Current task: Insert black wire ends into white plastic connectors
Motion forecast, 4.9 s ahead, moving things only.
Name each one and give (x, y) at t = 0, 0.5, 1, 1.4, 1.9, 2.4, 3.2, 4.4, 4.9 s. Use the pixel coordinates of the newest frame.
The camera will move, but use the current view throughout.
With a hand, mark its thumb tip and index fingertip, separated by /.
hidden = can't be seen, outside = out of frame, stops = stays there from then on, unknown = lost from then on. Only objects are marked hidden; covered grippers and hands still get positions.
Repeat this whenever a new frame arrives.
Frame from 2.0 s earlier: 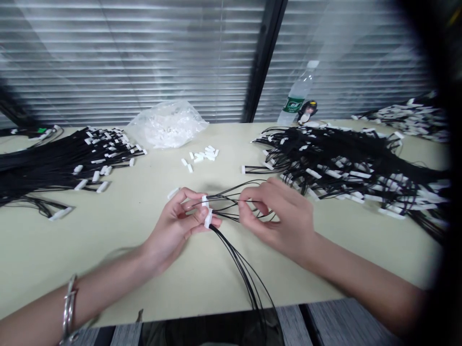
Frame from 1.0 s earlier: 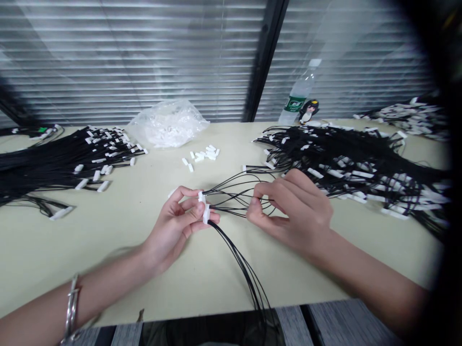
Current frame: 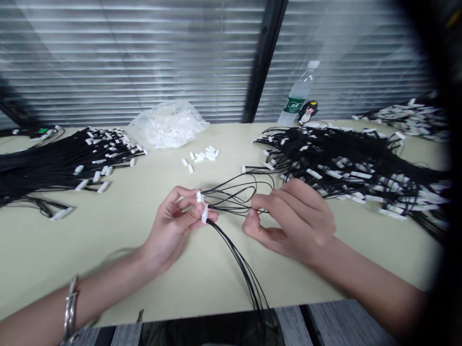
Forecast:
left hand: (204, 204)/(198, 200) (205, 205)/(198, 200) (207, 207)/(200, 202) (207, 209)/(207, 200) (205, 206)/(207, 196) (206, 206)/(204, 199) (209, 210)/(211, 202) (210, 211)/(211, 200) (200, 200)/(201, 190)
right hand: (252, 208)/(256, 209) (254, 209)/(257, 211) (257, 206)/(260, 210) (260, 204)/(263, 210) (256, 204)/(258, 209) (245, 201)/(237, 198) (236, 203)/(238, 201) (234, 203)/(235, 192) (256, 175)/(251, 185)

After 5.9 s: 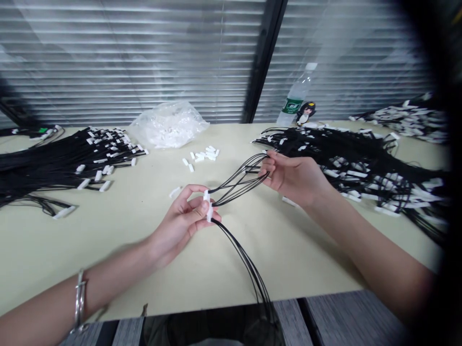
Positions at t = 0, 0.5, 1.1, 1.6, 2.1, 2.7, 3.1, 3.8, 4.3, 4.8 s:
black wire harness with white connectors: (209, 207) (208, 206) (203, 204) (203, 204) (203, 204) (205, 205) (206, 204) (199, 200) (199, 201) (205, 205)
left hand: (211, 204)/(210, 194) (208, 203)/(207, 193) (202, 200)/(200, 191) (204, 200)/(202, 191) (203, 200)/(201, 191) (205, 200)/(203, 192) (206, 201)/(205, 193) (200, 197)/(196, 190) (200, 197)/(197, 190) (204, 201)/(204, 194)
right hand: (273, 158)/(271, 155) (270, 160)/(266, 141) (262, 168)/(253, 155) (253, 179)/(245, 174) (263, 169)/(254, 168) (261, 170)/(267, 158) (271, 162)/(285, 151) (253, 171)/(243, 170) (263, 164)/(252, 158) (274, 151)/(264, 151)

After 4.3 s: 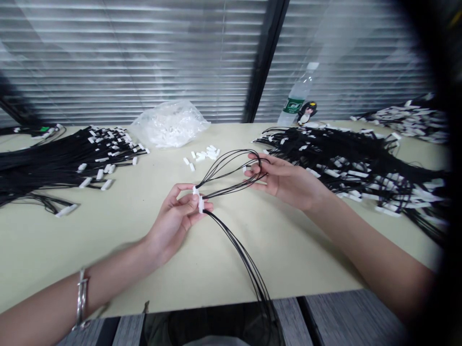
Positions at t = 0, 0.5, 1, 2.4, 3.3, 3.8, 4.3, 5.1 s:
black wire harness with white connectors: (200, 200) (206, 203) (209, 206) (209, 205) (214, 211) (209, 204) stops
left hand: (201, 196)/(198, 189) (205, 200)/(205, 193) (210, 204)/(210, 194) (209, 204)/(207, 192) (213, 211)/(212, 195) (209, 205)/(206, 189) stops
right hand: (264, 163)/(253, 157) (275, 150)/(265, 150) (272, 157)/(271, 142) (231, 215)/(223, 216) (227, 224)/(225, 225) (265, 175)/(262, 180) (329, 126)/(316, 132) (244, 210)/(234, 207)

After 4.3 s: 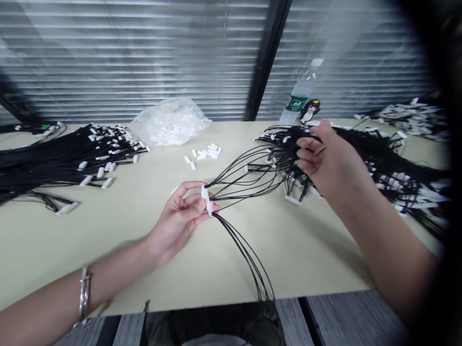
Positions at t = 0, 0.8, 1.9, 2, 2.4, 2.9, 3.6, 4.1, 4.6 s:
right hand: (335, 123)/(321, 129) (247, 210)/(237, 206) (242, 214)/(237, 213) (242, 214)/(237, 213) (241, 218)/(235, 210) (240, 219)/(234, 212) (238, 226)/(233, 220) (236, 209)/(238, 211) (238, 206)/(242, 213)

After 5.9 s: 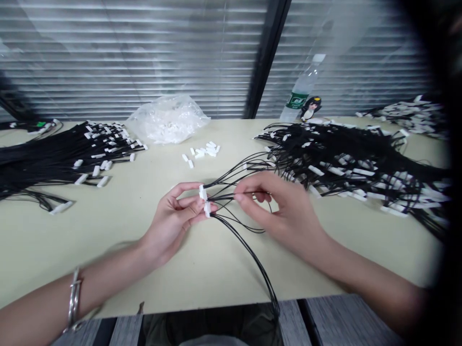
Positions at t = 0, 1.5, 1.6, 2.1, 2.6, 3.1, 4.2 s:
right hand: (247, 195)/(242, 196) (244, 208)/(242, 216) (244, 209)/(242, 216) (245, 211)/(244, 216) (243, 210)/(243, 218) (234, 213)/(233, 212) (237, 206)/(231, 202)

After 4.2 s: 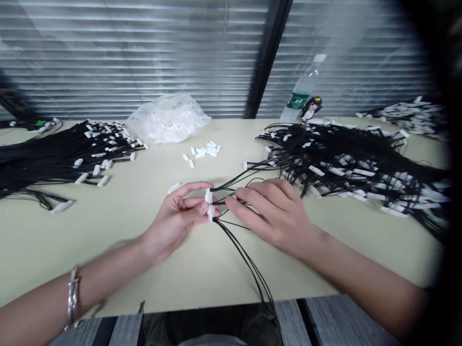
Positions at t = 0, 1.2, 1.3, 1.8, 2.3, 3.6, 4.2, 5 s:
left hand: (211, 203)/(212, 188) (205, 199)/(205, 180) (205, 200)/(204, 181) (207, 203)/(207, 184) (206, 201)/(205, 183) (210, 203)/(208, 185) (210, 203)/(209, 187) (215, 208)/(214, 191)
right hand: (238, 205)/(233, 202) (231, 239)/(226, 231) (232, 237)/(226, 231) (231, 219)/(230, 221) (306, 141)/(300, 149) (239, 208)/(235, 212) (237, 211)/(234, 213) (231, 215)/(229, 215)

